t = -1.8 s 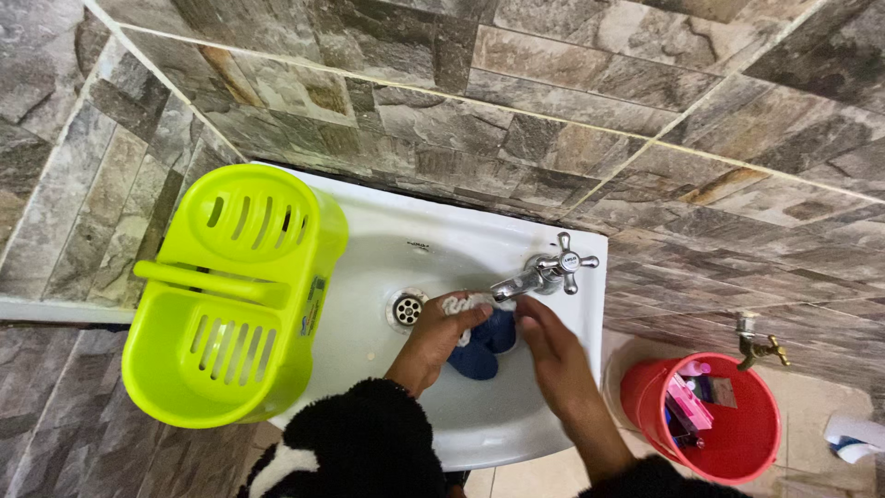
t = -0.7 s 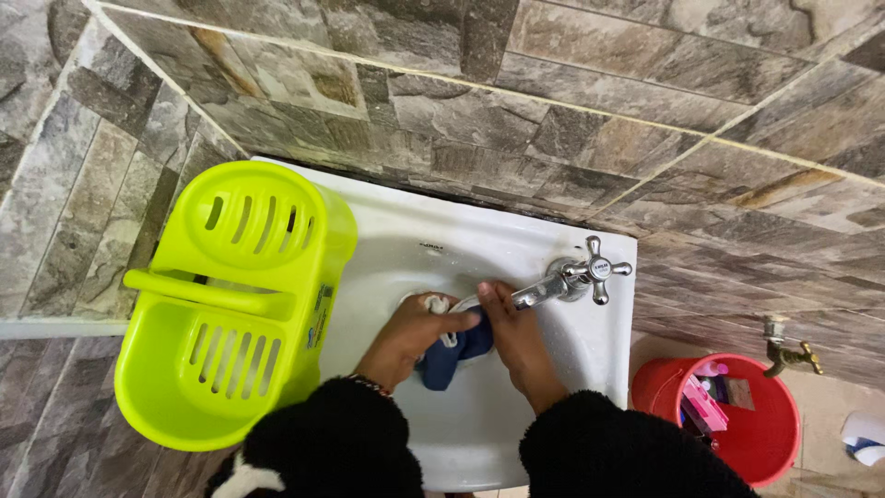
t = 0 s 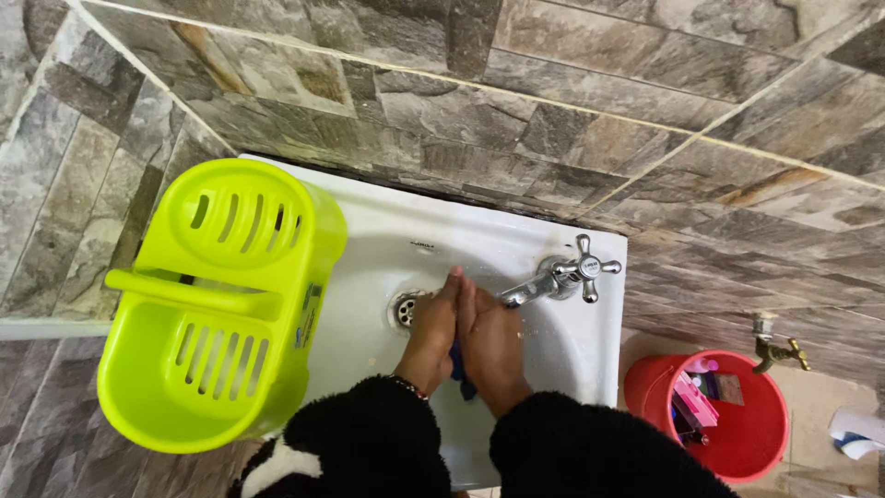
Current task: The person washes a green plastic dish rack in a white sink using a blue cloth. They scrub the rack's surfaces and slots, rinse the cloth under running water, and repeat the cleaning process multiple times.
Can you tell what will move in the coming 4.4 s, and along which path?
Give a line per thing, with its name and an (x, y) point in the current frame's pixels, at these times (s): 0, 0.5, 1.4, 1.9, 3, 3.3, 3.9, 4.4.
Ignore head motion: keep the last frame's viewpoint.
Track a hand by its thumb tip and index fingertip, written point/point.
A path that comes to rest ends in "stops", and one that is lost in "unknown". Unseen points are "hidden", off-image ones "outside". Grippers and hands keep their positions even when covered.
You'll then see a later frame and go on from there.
blue cloth with white trim: (460, 365) (466, 324) (465, 298) (488, 301) (466, 307) (453, 327) (498, 336) (465, 307)
chrome cross tap handle: (589, 267) (589, 267) (589, 267) (591, 258) (617, 282) stops
left hand: (453, 267)/(471, 294) (443, 264)/(426, 256) (446, 303)/(451, 311) (502, 300)/(496, 284) (462, 303)/(468, 242) (397, 257)/(432, 260) (509, 325)/(529, 316) (485, 312)/(476, 326)
right hand: (465, 281)/(459, 307) (482, 286)/(463, 289) (456, 309)/(457, 294) (549, 286)/(557, 244) (462, 338)/(465, 248) (443, 290)/(414, 262) (591, 267)/(483, 260) (406, 188)/(402, 209)

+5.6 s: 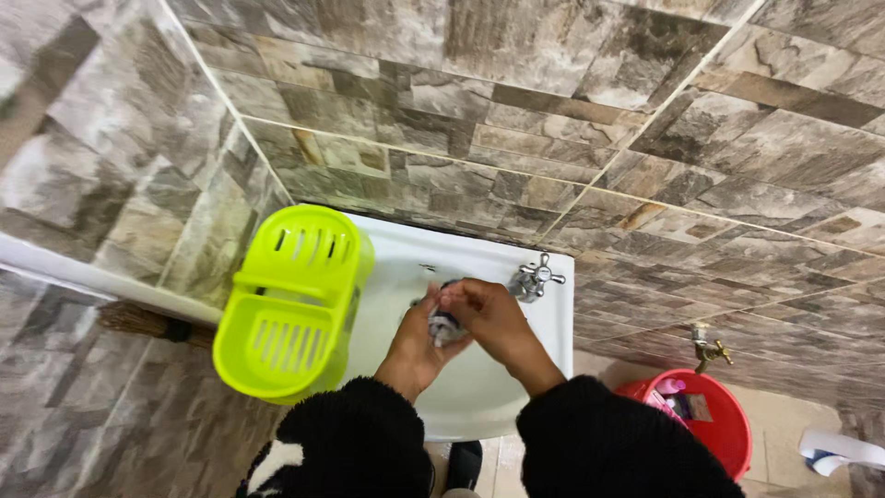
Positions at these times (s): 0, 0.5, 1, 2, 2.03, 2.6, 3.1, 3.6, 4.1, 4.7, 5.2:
blue cloth with white trim: (444, 320) (468, 303) (472, 302) (469, 324) (468, 323) (449, 299) (458, 328) (418, 291) (440, 297) (436, 336) (461, 299)
left hand: (433, 295)/(450, 297) (451, 291)/(471, 305) (457, 289)/(476, 312) (470, 310)/(482, 311) (464, 304)/(475, 305) (425, 275)/(441, 273) (419, 270)/(455, 275) (423, 293)/(438, 302) (428, 289)/(439, 299) (430, 280)/(437, 285) (435, 264)/(442, 237)
right hand: (445, 302)/(441, 303) (534, 287)/(551, 276) (535, 293)/(541, 269) (510, 282)/(535, 241) (503, 291)/(522, 253) (471, 261)/(465, 274) (450, 275)/(466, 265) (405, 302)/(413, 330) (454, 304)/(455, 278) (426, 292)/(430, 319) (466, 271)/(447, 289)

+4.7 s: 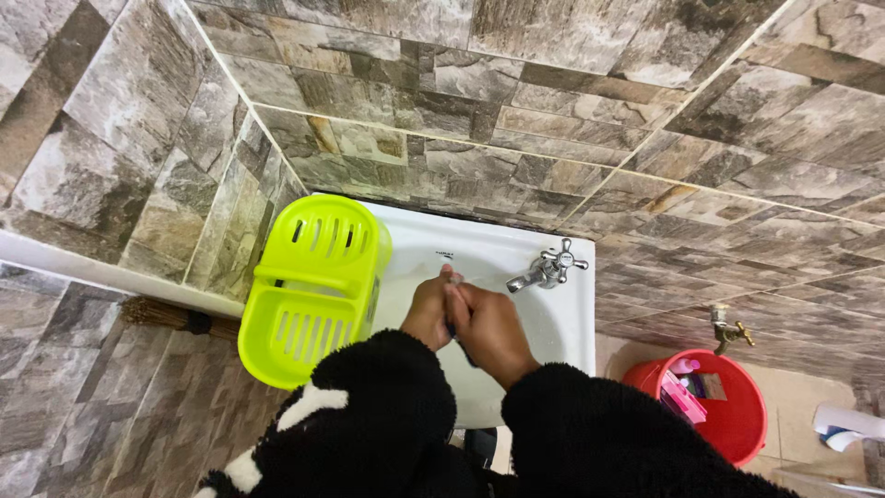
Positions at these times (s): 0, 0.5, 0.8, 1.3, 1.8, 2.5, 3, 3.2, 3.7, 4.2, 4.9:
green plastic rack: (312, 289) (312, 289) (312, 289) (312, 289) (312, 289) (312, 289) (312, 289) (312, 289) (312, 289) (312, 289) (347, 341)
blue cloth with white trim: (456, 329) (484, 293) (483, 287) (469, 302) (529, 346) (447, 352) (463, 332) (463, 297) (482, 275) (432, 298) (479, 247)
left hand: (447, 271)/(454, 275) (456, 258)/(462, 229) (468, 269)/(450, 214) (448, 251)/(460, 246) (463, 238)/(489, 252) (447, 222)/(469, 247) (421, 206)/(446, 197) (431, 248)/(441, 263) (476, 239)/(492, 245) (361, 221)/(443, 250) (377, 298)/(374, 280)
right hand: (449, 287)/(453, 314) (490, 265)/(469, 282) (505, 256)/(490, 266) (514, 257)/(502, 262) (416, 291)/(423, 285) (455, 241)/(454, 269) (465, 246)/(462, 235) (486, 233)/(477, 232) (536, 233)/(484, 240) (422, 257)/(410, 227) (497, 183)/(484, 193)

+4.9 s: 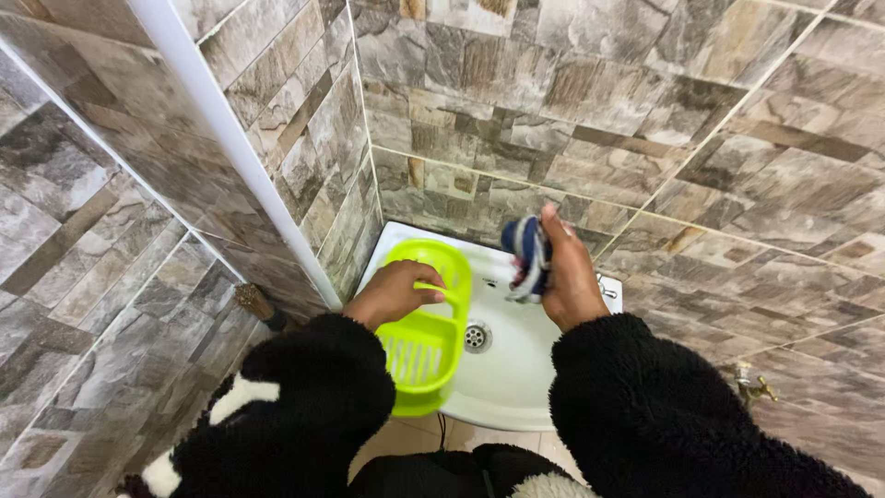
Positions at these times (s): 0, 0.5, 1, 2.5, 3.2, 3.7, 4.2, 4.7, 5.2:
green plastic rack: (419, 326) (498, 338) (532, 276) (492, 239) (478, 236) (490, 242) (482, 254) (472, 243) (486, 248)
blue cloth with white trim: (527, 257) (525, 237) (623, 228) (538, 265) (528, 267) (521, 271) (503, 278) (551, 291) (541, 275)
left hand: (443, 298)/(440, 286) (497, 271)/(498, 213) (440, 190)/(406, 180) (509, 269)/(493, 243) (500, 267)/(480, 236) (497, 260)/(480, 238) (484, 263)/(470, 245) (476, 264)/(457, 240) (490, 269)/(473, 246)
right hand: (544, 209)/(532, 220) (513, 271)/(519, 235) (583, 248)/(613, 225) (542, 281)/(558, 237) (536, 272)/(520, 240) (548, 299)/(517, 262) (511, 295)/(500, 263) (580, 266)/(561, 247) (532, 314)/(553, 252)

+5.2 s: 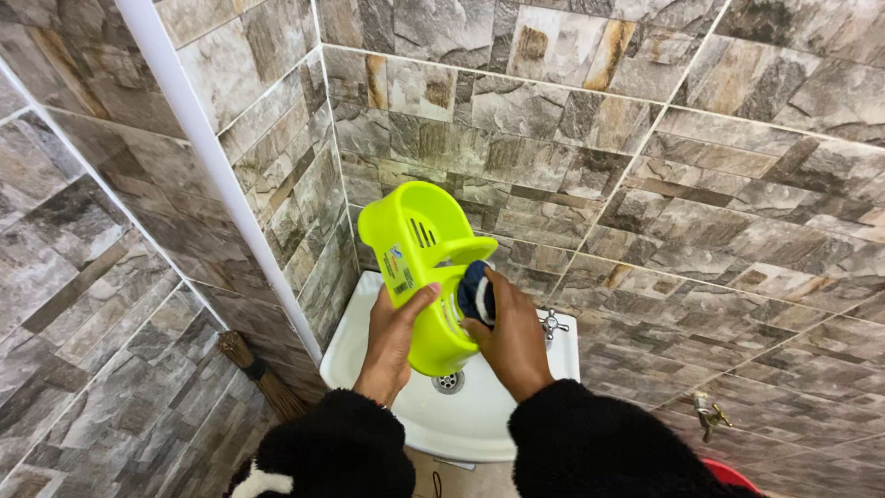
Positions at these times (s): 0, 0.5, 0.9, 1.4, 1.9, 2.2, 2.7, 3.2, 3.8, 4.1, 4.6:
green plastic rack: (426, 270) (447, 260) (432, 255) (429, 261) (429, 281) (422, 274) (419, 270) (443, 291) (464, 309) (443, 321) (461, 353)
blue cloth with white trim: (476, 293) (471, 296) (475, 287) (484, 286) (473, 287) (443, 301) (480, 283) (465, 267) (499, 228) (461, 272) (461, 278)
left hand: (433, 288)/(423, 274) (444, 283)/(440, 268) (447, 280)/(435, 261) (436, 288)/(431, 269) (444, 301)/(437, 285) (412, 283)/(415, 274) (413, 287)/(416, 269) (462, 320)/(445, 296) (463, 351)/(451, 308) (453, 340)/(442, 306) (447, 355)/(452, 327)
right hand: (471, 326)/(484, 274) (468, 312)/(466, 286) (473, 303)/(464, 276) (508, 305)/(489, 272) (491, 304)/(468, 267) (460, 327)/(431, 299) (488, 304)/(486, 270) (467, 280)/(481, 251) (505, 220)/(490, 213) (456, 268)/(463, 251) (458, 273)/(449, 258)

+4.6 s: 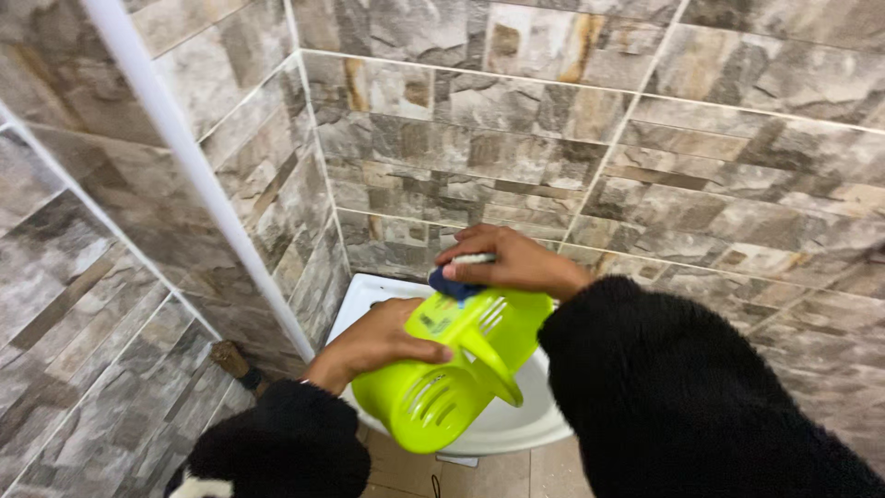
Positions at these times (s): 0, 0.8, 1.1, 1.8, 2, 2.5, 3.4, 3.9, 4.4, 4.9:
green plastic rack: (459, 351) (441, 269) (405, 249) (413, 255) (434, 261) (451, 282) (471, 278) (478, 275) (460, 288) (486, 276)
blue cloth with white trim: (456, 277) (513, 237) (456, 280) (448, 311) (514, 287) (527, 285) (521, 254) (476, 290) (529, 231) (441, 293)
left hand: (446, 355)/(450, 326) (369, 257)/(405, 248) (390, 248)/(413, 236) (388, 255)/(408, 245) (396, 267)/(415, 255) (452, 294)/(453, 275) (478, 340)/(452, 297) (407, 263)/(398, 255) (407, 289)/(407, 278) (433, 303)/(417, 262)
right hand: (453, 271)/(444, 257) (530, 239)/(506, 213) (447, 305)/(440, 263) (438, 334)/(444, 307) (517, 272)/(518, 257) (532, 266)/(524, 263) (539, 227)/(508, 227) (448, 325)/(458, 299) (521, 246)/(528, 203) (448, 329)/(446, 272)

